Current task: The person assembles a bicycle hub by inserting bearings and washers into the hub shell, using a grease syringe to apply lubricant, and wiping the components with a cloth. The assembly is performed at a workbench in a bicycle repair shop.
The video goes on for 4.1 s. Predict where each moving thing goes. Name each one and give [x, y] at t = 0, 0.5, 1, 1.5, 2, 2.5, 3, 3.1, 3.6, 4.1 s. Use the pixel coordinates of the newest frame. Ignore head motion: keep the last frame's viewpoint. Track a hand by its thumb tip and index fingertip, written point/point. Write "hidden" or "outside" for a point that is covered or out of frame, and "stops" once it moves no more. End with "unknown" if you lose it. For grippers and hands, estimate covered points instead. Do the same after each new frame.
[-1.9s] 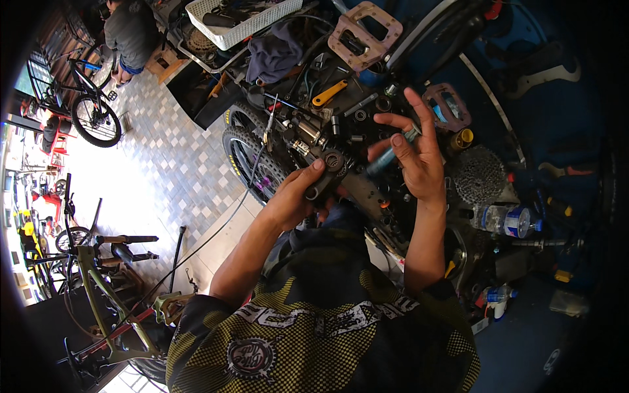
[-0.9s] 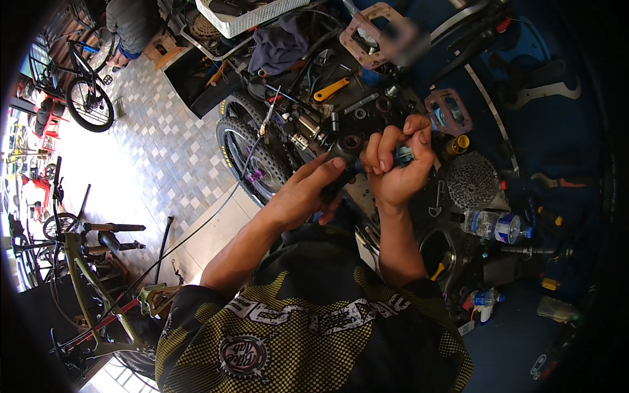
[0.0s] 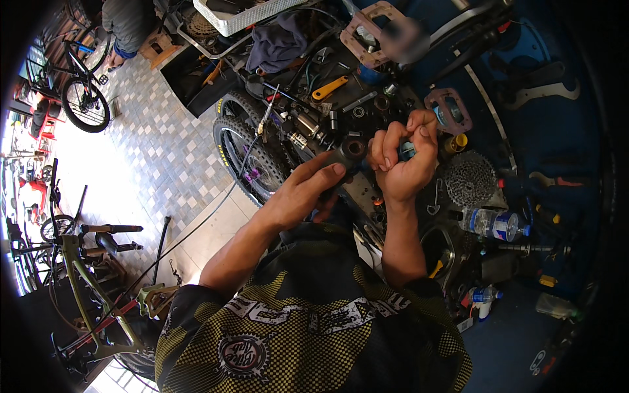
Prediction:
teal grease syringe: [403, 151] [408, 149] [414, 156] [415, 163] [411, 166] [431, 165] [395, 141] [381, 140] [381, 136] hidden
small black suspension link with bearings: [343, 165] [346, 168] [346, 182] [350, 190] [349, 191] [330, 175] [296, 172] [297, 173] [306, 174] [319, 177]
reddish-brown bearing washer: hidden hidden hidden hidden hidden hidden hidden hidden [368, 132] [324, 160]
left hand: [339, 166]/[348, 166] [337, 168]/[345, 165] [330, 171]/[339, 164] [336, 170]/[340, 172] [337, 178]/[343, 174] [311, 166]/[324, 157] [281, 183]/[309, 151] [288, 185]/[313, 156] [309, 201]/[309, 149] [330, 212]/[321, 149]
right hand: [425, 128]/[408, 126] [425, 123]/[410, 122] [429, 128]/[414, 130] [429, 134]/[416, 138] [426, 136]/[409, 139] [461, 137]/[438, 126] [384, 135]/[383, 132] [373, 138]/[374, 133] [366, 132]/[371, 128] [339, 178]/[331, 169]

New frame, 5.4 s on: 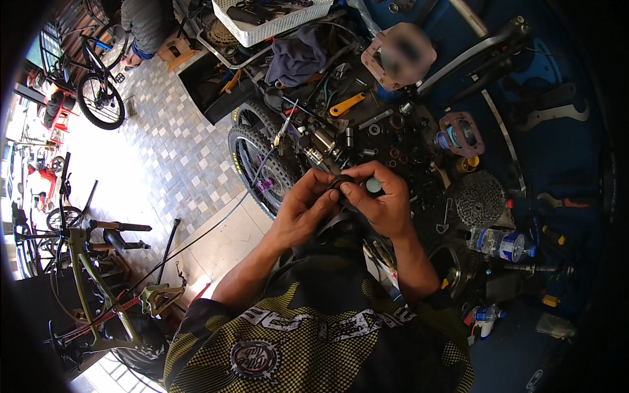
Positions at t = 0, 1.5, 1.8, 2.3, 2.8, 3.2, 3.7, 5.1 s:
teal grease syringe: [372, 185] [358, 212] [403, 168] hidden hidden hidden hidden [398, 190]
large dark olive rocker link with bearings: [440, 175] [440, 175] [440, 175] [440, 175] [440, 175] [440, 175] [441, 172] [334, 170]
left hand: [336, 193]/[337, 184] [329, 180]/[328, 170] [323, 184]/[318, 167] [318, 188]/[318, 177] [320, 191]/[321, 184] [317, 188]/[317, 199] [310, 198]/[307, 192] [338, 170]/[342, 152]
right hand: [345, 187]/[348, 176] [338, 212]/[337, 210] [391, 161]/[397, 157] [414, 141]/[418, 136] [428, 150]/[432, 138] [454, 170]/[460, 161] [437, 186]/[453, 170] [381, 192]/[380, 175]

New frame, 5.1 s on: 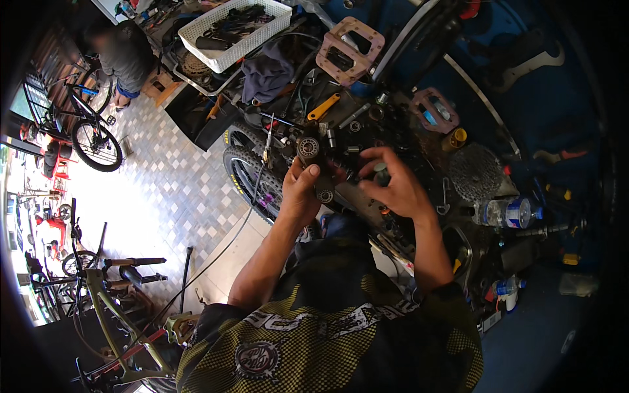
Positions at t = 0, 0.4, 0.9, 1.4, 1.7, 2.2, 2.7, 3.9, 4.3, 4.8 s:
teal grease syringe: [381, 177] [419, 148] [391, 170] [378, 172] [377, 164] [371, 173] [385, 164] [354, 196] [366, 187] [370, 176]
large dark olive rocker link with bearings: [314, 169] [309, 165] [320, 169] [317, 171] [321, 177] [316, 173] [317, 171] [304, 154] [308, 153] [309, 156]
left hand: [317, 168]/[321, 151] [314, 171]/[310, 146] [339, 189]/[317, 150] [340, 188]/[315, 150] [345, 196]/[323, 153] [341, 191]/[320, 150] [330, 187]/[325, 154] [317, 161]/[316, 141] [319, 162]/[318, 142] [313, 165]/[320, 147]
right hand: [364, 182]/[362, 165] [401, 155]/[408, 109] [461, 144]/[435, 122] [425, 147]/[414, 141] [427, 142]/[421, 144] [409, 155]/[406, 151] [443, 143]/[437, 140] [390, 177]/[388, 182] [396, 169]/[399, 169] [411, 155]/[402, 151]

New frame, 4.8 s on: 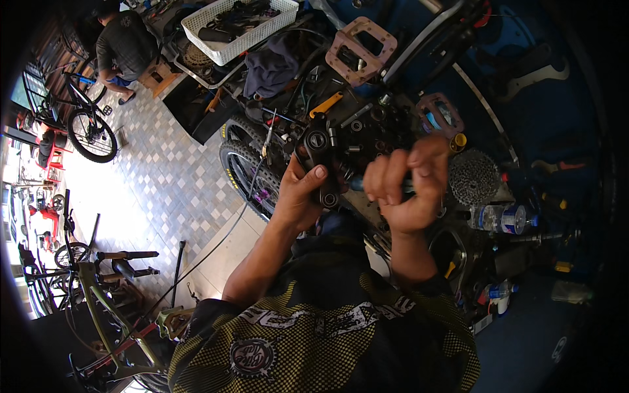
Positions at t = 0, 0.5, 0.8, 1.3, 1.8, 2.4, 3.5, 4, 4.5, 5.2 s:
teal grease syringe: [381, 184] [421, 158] [427, 161] [373, 161] [387, 154] [353, 177] [356, 192] [394, 174] [420, 160] [376, 162]
large dark olive rocker link with bearings: [318, 160] [319, 173] [311, 179] [310, 189] [315, 188] [314, 186] [314, 184] [319, 188] [305, 175] [298, 168]
reddish-brown bearing washer: hidden hidden hidden hidden [368, 153] [325, 176] [327, 176] [330, 179] [311, 161] [298, 150]
left hand: [319, 168]/[324, 149] [320, 180]/[326, 155] [313, 181]/[318, 159] [314, 191]/[309, 161] [320, 192]/[311, 161] [326, 195]/[312, 159] [332, 197]/[310, 154] [336, 200]/[315, 155] [316, 181]/[297, 151] [302, 167]/[295, 148]
right hand: [423, 165]/[414, 161] [410, 153]/[408, 150] [415, 156]/[419, 153] [368, 164]/[368, 155] [370, 156]/[373, 155] [332, 178]/[335, 169] [334, 188]/[337, 170] [345, 204]/[332, 183] [402, 151]/[401, 142] [359, 163]/[362, 158]

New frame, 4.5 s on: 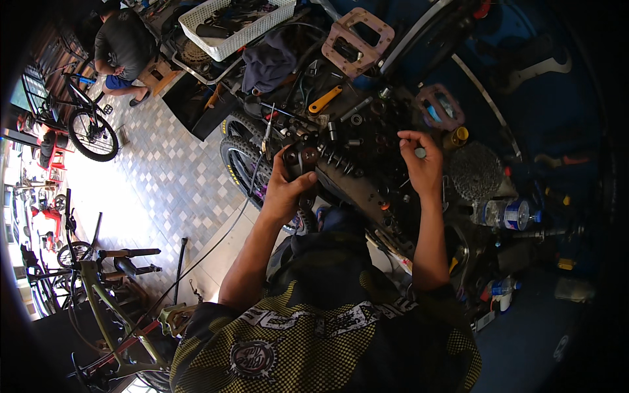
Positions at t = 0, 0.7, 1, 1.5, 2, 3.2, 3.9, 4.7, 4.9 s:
teal grease syringe: [420, 153] [375, 156] [347, 190] hidden hidden [324, 215] [343, 183] [389, 180] [402, 178]
large dark olive rocker link with bearings: [303, 170] [296, 162] [299, 155] [291, 151] [287, 148] [285, 146] [293, 142] [297, 161] [313, 168]
reddish-brown bearing washer: [309, 155] [296, 144] [300, 137] [292, 134] [287, 130] [279, 126] hidden hidden hidden
small brown bearing washer: hidden [356, 151] [314, 188] [304, 183] [302, 180] [306, 181] hidden hidden hidden
left hand: [314, 176]/[295, 145] [299, 161]/[292, 142] [307, 156]/[289, 131] [302, 154]/[284, 134] [301, 150]/[282, 134] [300, 145]/[273, 124] [323, 155]/[271, 124] [313, 167]/[295, 138] [330, 180]/[304, 146]
right hand: [402, 144]/[400, 135] [358, 157]/[361, 152] [319, 196]/[322, 181] [310, 197]/[309, 182] [309, 202]/[308, 185] [301, 220]/[303, 192] [317, 184]/[323, 154] [416, 147]/[383, 125] [471, 154]/[459, 96]

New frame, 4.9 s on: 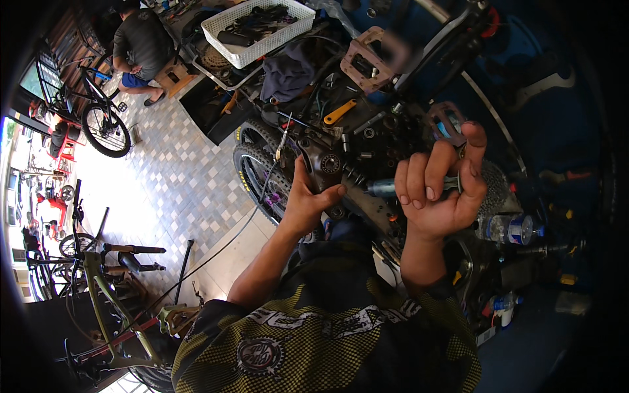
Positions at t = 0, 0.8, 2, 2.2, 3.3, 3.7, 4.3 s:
teal grease syringe: [413, 186] [387, 175] [388, 174] [404, 161] hidden hidden hidden
large dark olive rocker link with bearings: [327, 177] [334, 178] [338, 181] [339, 182] [312, 183] [317, 185] [322, 185]
reddish-brown bearing washer: hidden hidden hidden hidden [393, 154] [403, 150] [330, 172]
left hand: [343, 188]/[320, 155] [353, 195]/[323, 159] [354, 200]/[333, 163] [346, 194]/[335, 165] [322, 196]/[313, 166] [323, 195]/[318, 169] [332, 200]/[321, 166]
right hand: [475, 166]/[466, 112] [429, 157]/[428, 136] [424, 156]/[432, 157] [452, 145]/[452, 136] [396, 160]/[400, 152] [400, 149]/[405, 147] [348, 186]/[342, 177]

